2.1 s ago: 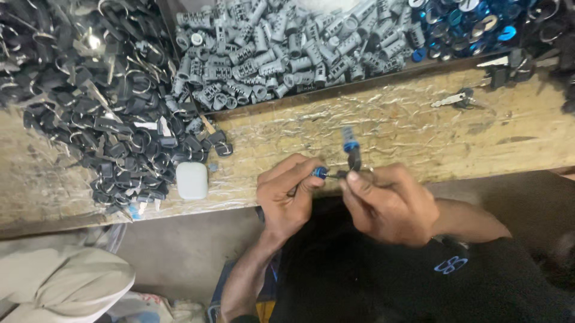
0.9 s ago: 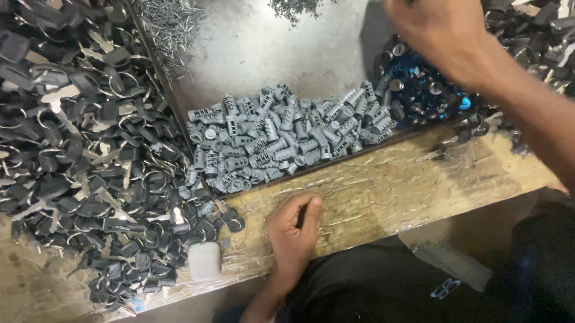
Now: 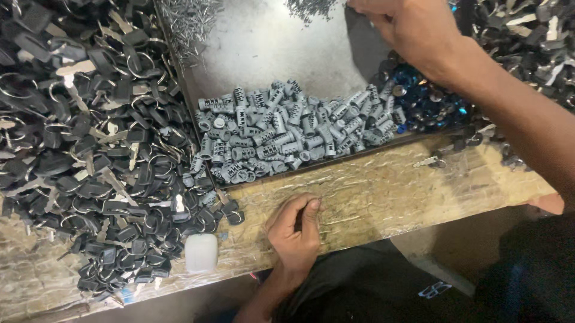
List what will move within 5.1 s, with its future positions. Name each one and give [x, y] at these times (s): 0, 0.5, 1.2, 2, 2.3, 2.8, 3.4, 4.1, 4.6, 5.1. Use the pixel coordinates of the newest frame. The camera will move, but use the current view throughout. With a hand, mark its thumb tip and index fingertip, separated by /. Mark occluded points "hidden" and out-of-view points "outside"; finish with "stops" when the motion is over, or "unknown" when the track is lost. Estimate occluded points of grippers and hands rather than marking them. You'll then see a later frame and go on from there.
grey lock cylinder: hidden hidden hidden hidden hidden hidden hidden hidden [363, 63] [361, 208]
left hand: [315, 200]/[315, 197] [310, 204]/[311, 205] [368, 224]/[365, 223] [327, 203]/[331, 206] [332, 202]/[333, 205] [326, 202]/[329, 203] [334, 219]/[340, 218] [337, 207]/[338, 207] [337, 205]/[338, 207] [344, 207]/[351, 216]
right hand: [362, 13]/[351, 7] [365, 30]/[374, 24] [384, 220]/[381, 218] [336, 116]/[336, 109] [267, 34]/[237, 26] [314, 156]/[314, 147] [348, 216]/[358, 218] [374, 173]/[362, 168] [370, 74]/[363, 54] [369, 208]/[370, 192]

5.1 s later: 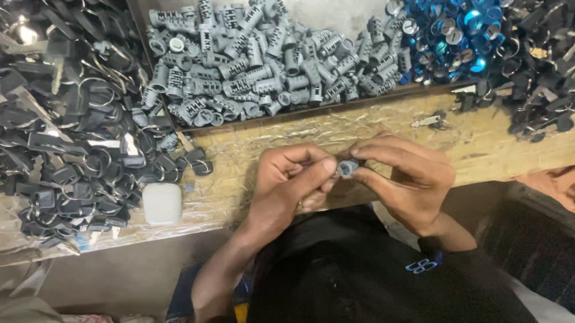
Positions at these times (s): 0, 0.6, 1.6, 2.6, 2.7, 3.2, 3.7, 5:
grey lock cylinder: [347, 168] [343, 174] [340, 174] [308, 163] [313, 164] [321, 170] stops
blue lock cap: hidden hidden hidden hidden hidden hidden [342, 3] [353, 137]
left hand: [329, 165]/[335, 175] [330, 170]/[330, 175] [327, 170]/[329, 175] [308, 164]/[306, 158] [311, 164]/[310, 158] [319, 170]/[319, 162] [319, 168]/[317, 163] [312, 171]/[311, 166]
right hand: [356, 169]/[359, 150] [346, 179]/[351, 164] [342, 178]/[349, 162] outside outside outside outside [348, 142]/[361, 146]

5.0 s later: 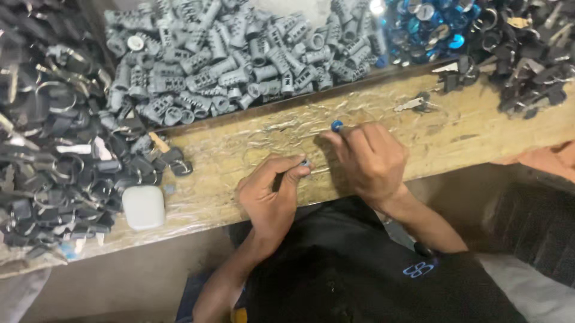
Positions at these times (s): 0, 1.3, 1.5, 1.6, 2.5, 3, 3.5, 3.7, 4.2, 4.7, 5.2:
small silver keys on a ring: [414, 104] [414, 104] [414, 104] [414, 104] [349, 162] [347, 177] [338, 178] [334, 174] hidden hidden hidden
grey lock cylinder: [305, 163] [333, 192] [339, 177] [329, 174] [304, 168] [305, 173] [309, 189] [322, 177] hidden hidden hidden
blue lock cap: [337, 127] [336, 190] [341, 176] [330, 173] [307, 167] [306, 173] [310, 188] [323, 175] hidden hidden hidden
left hand: [298, 165]/[296, 159] [336, 192]/[343, 184] [335, 177]/[338, 170] [325, 172]/[328, 164] [312, 166]/[308, 161] [306, 172]/[307, 168] [304, 179]/[310, 171] [321, 172]/[323, 166] [291, 151]/[294, 161] [300, 153]/[298, 152] [283, 145]/[290, 144]
right hand: [333, 132]/[346, 135] [327, 210]/[342, 195] [373, 163]/[386, 146] [397, 138]/[412, 113] [342, 171]/[351, 146] [334, 186]/[356, 175] [332, 182]/[347, 180] [330, 173]/[341, 169] unknown

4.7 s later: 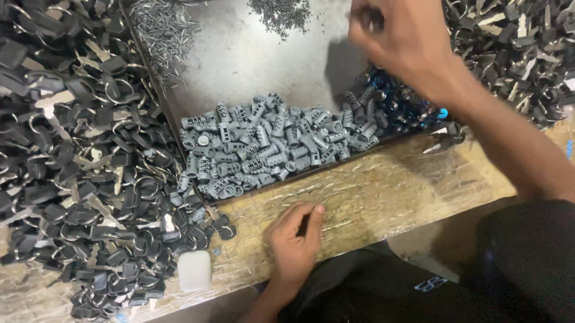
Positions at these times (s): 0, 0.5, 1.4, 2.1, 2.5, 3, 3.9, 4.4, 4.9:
left hand: [321, 208]/[319, 208] [306, 202]/[312, 201] [329, 216]/[333, 214] [318, 208]/[320, 208] [312, 204]/[310, 206] [322, 204]/[319, 206] [316, 212]/[321, 205] [318, 211]/[320, 207] [326, 216]/[327, 218]
right hand: [351, 22]/[353, 18] [341, 109]/[338, 107] [351, 215]/[345, 212] [343, 162]/[341, 159] [216, 75]/[216, 69] [233, 71]/[235, 66] [330, 210]/[338, 211] [329, 215]/[324, 204] [403, 36]/[414, 39]

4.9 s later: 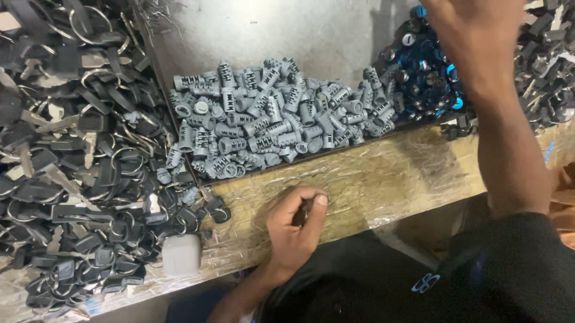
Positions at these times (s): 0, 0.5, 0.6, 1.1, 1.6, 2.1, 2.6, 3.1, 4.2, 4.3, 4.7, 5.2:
grey lock cylinder: hidden [348, 191] [341, 202] [347, 211] [346, 210] [345, 207] [332, 210] [321, 190] [329, 243] [328, 244] [334, 210] [326, 199]
blue lock cap: hidden hidden hidden hidden hidden hidden hidden hidden [341, 240] [340, 233] [337, 208] [329, 198]
left hand: [323, 199]/[323, 201] [318, 196]/[325, 198] [320, 201]/[329, 206] [331, 209]/[336, 213] [332, 206]/[334, 209] [332, 204]/[328, 203] [319, 204]/[314, 196] [311, 187]/[313, 184] [316, 240]/[317, 220] [316, 236]/[321, 221] [322, 206]/[326, 200] [317, 196]/[317, 192]
right hand: [433, 9]/[442, 14] [354, 186]/[346, 172] [347, 200]/[340, 183] [352, 201]/[340, 193] [350, 198]/[339, 194] [344, 195]/[332, 191] [344, 203]/[334, 181] [377, 37]/[386, 38] [338, 264]/[343, 231] [335, 248]/[353, 227] [404, 188]/[425, 179] [411, 186]/[422, 175]

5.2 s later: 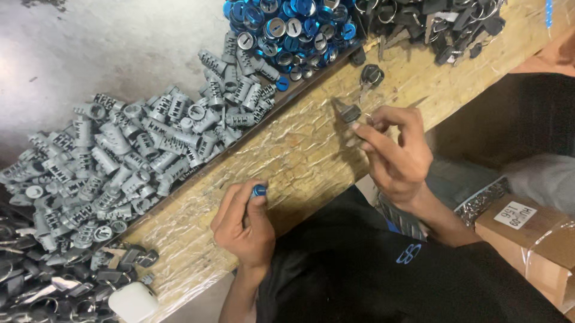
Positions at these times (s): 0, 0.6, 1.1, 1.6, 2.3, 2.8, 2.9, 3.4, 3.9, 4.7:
grey lock cylinder: [258, 192] [254, 209] [238, 197] [218, 183] stops
blue lock cap: [260, 190] [254, 217] [240, 197] [225, 176] stops
pair of black-headed keys on a ring: [361, 115] [269, 212] [258, 182] [250, 161] stops
left hand: [257, 189]/[260, 182] [258, 211]/[259, 198] [266, 186]/[266, 173] [216, 222]/[204, 216] [248, 184]/[248, 184] [243, 175]/[243, 174] [240, 170]/[241, 170] [244, 177]/[244, 161] [230, 191]/[241, 182] [228, 195]/[234, 194]
right hand: [357, 135]/[357, 121] [280, 196]/[281, 189] [277, 176]/[262, 165] [268, 82]/[254, 71] unknown

